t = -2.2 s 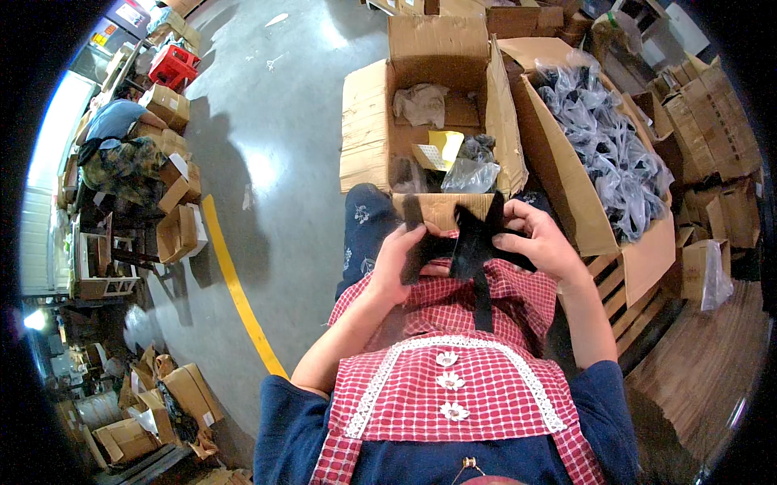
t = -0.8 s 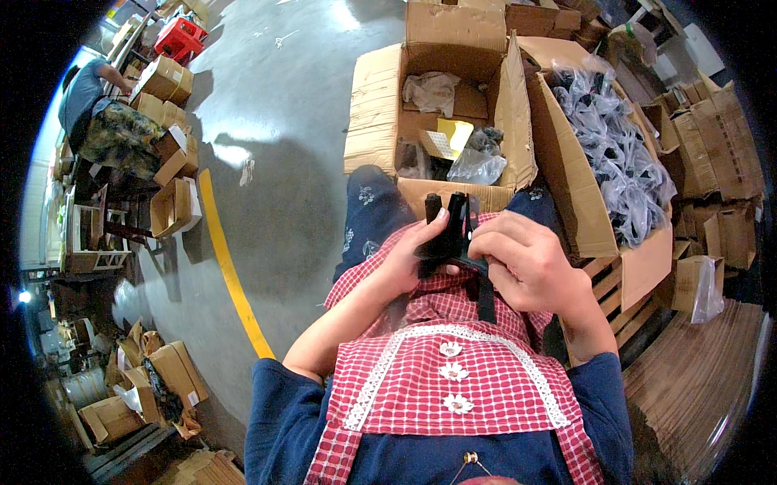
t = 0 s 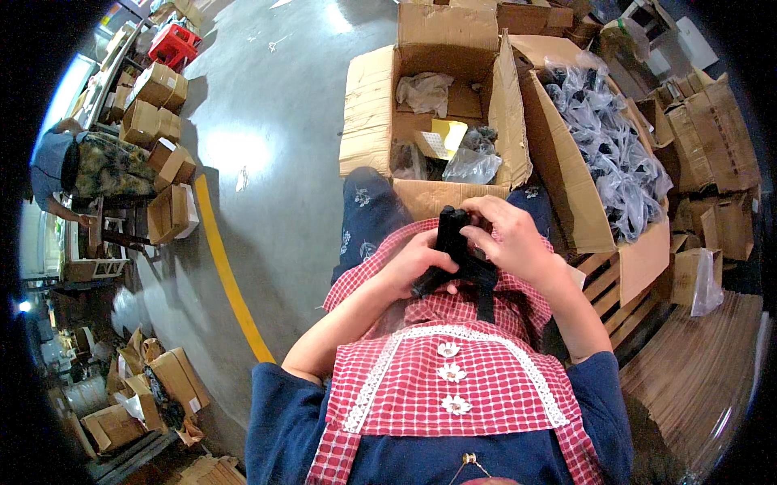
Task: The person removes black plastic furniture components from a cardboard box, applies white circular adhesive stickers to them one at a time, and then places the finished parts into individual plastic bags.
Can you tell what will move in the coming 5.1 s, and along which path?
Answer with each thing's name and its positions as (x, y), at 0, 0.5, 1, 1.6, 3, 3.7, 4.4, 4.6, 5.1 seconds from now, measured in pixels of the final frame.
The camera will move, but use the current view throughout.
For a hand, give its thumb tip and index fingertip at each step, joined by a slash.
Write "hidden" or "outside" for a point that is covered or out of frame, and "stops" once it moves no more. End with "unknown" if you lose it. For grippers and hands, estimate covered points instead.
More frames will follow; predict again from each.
bunch of black plastic furniture parts: (454, 249) (531, 203) (518, 232) (507, 233) (510, 244) (515, 241) (475, 253) (483, 245) (480, 236)
clear plastic bag: (472, 165) (472, 165) (492, 160) (498, 160) (519, 208) (522, 220) (468, 256) (482, 256) (494, 232)
left hand: (454, 264)/(467, 243) (454, 173)/(458, 171) (473, 167)/(469, 164) (447, 156)/(451, 155) (494, 237)/(483, 230) (507, 265)/(499, 255) (478, 211)/(476, 205) (490, 215)/(490, 205) (449, 209)/(451, 209)
right hand: (470, 233)/(466, 202) (547, 207)/(544, 194) (535, 236)/(530, 227) (532, 231)/(523, 227) (533, 251)/(525, 248) (532, 253)/(536, 240) (490, 259)/(480, 234) (480, 244)/(476, 215) (517, 264)/(518, 244)

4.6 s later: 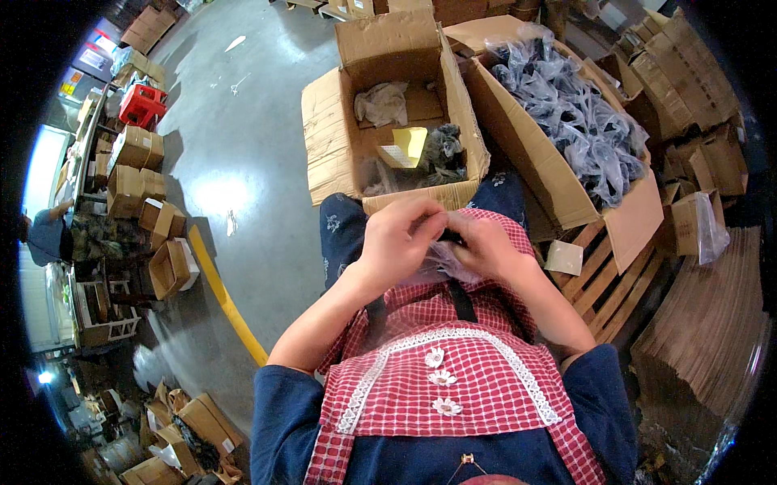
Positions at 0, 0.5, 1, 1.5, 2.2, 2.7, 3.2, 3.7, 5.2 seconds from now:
bunch of black plastic furniture parts: (442, 249) (432, 242) (451, 277) (601, 121) hidden hidden hidden hidden hidden
clear plastic bag: (435, 262) (434, 238) (451, 271) (617, 125) (575, 96) hidden hidden hidden hidden
yellow-backed sticker sheet: (404, 147) (404, 147) (404, 147) (404, 147) (404, 147) (404, 147) (403, 158) (400, 127) (400, 127)
clear plastic bag: hidden hidden hidden hidden hidden hidden hidden (374, 167) (362, 147)
left hand: (438, 218)/(437, 208) (393, 224)/(396, 223) (452, 238)/(458, 235) (586, 229)/(633, 160) (589, 203)/(618, 182) (474, 166)/(490, 114) (355, 174)/(346, 168) (356, 175)/(356, 170) (324, 152)/(364, 149)
right hand: (442, 248)/(431, 220) (481, 260)/(476, 240) (458, 276)/(441, 250) (611, 145)/(620, 134) (567, 99)/(574, 102) (423, 126)/(418, 107) (414, 178)/(432, 141) (383, 170)/(377, 163) (366, 149)/(367, 145)

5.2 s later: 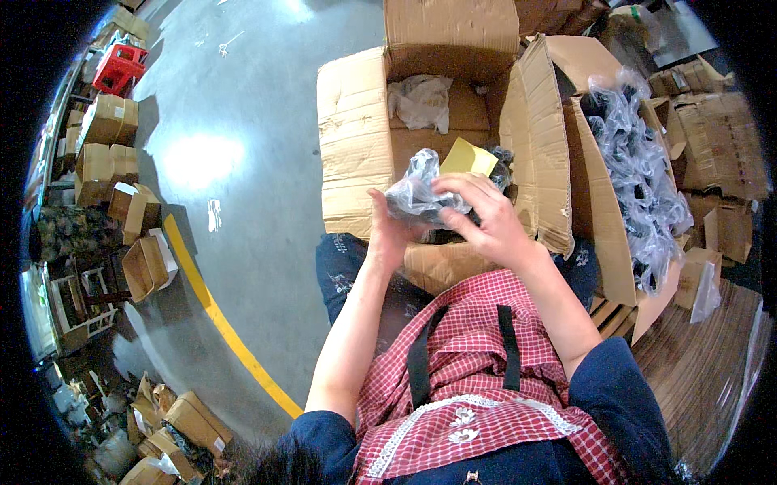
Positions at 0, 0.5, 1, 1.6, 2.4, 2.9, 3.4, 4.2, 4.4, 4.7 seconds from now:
yellow-backed sticker sheet: (469, 159) (469, 159) (469, 159) (469, 159) (469, 159) (465, 175) (504, 99) (467, 112) stops
clear plastic bag: (420, 189) (420, 197) (444, 189) (435, 163) (422, 120) stops
stack of black plastic furniture parts: (427, 199) (421, 204) (442, 185) (499, 167) (505, 162) (366, 201) (355, 182) stops
left hand: (366, 191)/(414, 182) (376, 185)/(417, 182) (419, 198)/(425, 183) (404, 133)/(398, 132) (423, 175)/(423, 171) (348, 183)/(356, 183) (337, 166)/(352, 165) (338, 163)/(351, 162) stops
right hand: (445, 217)/(445, 209) (439, 223)/(433, 209) (447, 217)/(442, 197) (520, 180)/(503, 173) (519, 175)/(508, 172) (467, 210)/(461, 182) (511, 124)/(508, 124) (426, 229)/(428, 198) (422, 248)/(416, 232) (423, 195)/(429, 181)

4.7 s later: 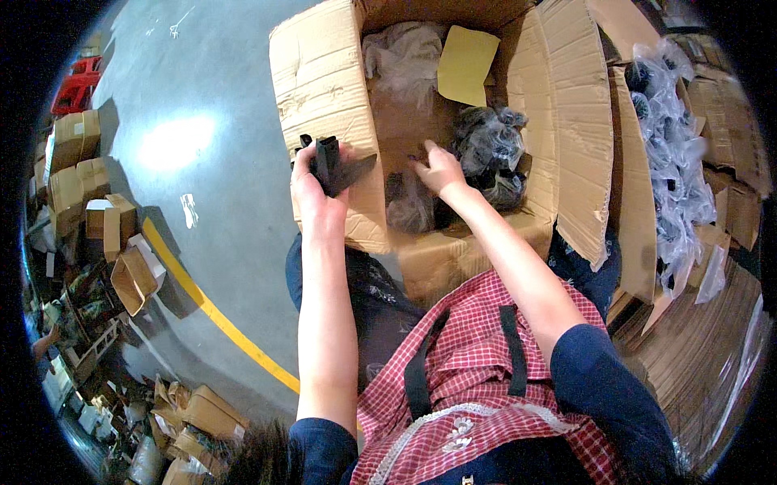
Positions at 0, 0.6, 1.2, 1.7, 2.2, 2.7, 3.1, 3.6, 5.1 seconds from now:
stack of black plastic furniture parts: (334, 165) (334, 163) (337, 161) (336, 164) (337, 162) (354, 158) (387, 140) (392, 97) (386, 104)
clear plastic bag with black parts: (412, 204) (445, 205) (489, 185) (539, 159) (489, 208) (474, 126) (452, 48) stops
bunch of glossy black plastic parts: hidden hidden hidden hidden (417, 196) (417, 196) (417, 196) (417, 196) (443, 192)
left hand: (310, 146)/(324, 142) (314, 142)/(328, 139) (326, 137)/(334, 136) (328, 134)/(338, 132) (333, 132)/(343, 130) (362, 131)/(373, 135) (402, 154)/(403, 117) (337, 142)/(337, 125) (431, 219)/(423, 210)
right hand: (415, 167)/(422, 149) (471, 189)/(459, 169) (513, 157)/(505, 153) (550, 142)/(528, 137) (482, 178)/(478, 174) (395, 207)/(397, 157) (431, 161)/(430, 150) (410, 108)/(412, 100) (456, 210)/(468, 184)

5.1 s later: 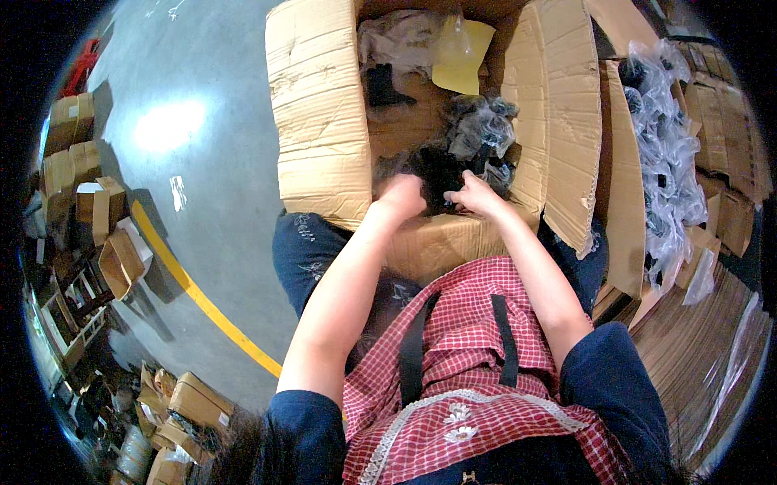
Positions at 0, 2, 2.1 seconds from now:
bunch of glossy black plastic parts: (435, 177) (454, 131) (454, 132)
left hand: (423, 203)/(414, 194) (451, 189)/(460, 142) (452, 193)/(465, 146)
right hand: (447, 195)/(460, 170) (471, 154)/(480, 135) (472, 154)/(480, 136)

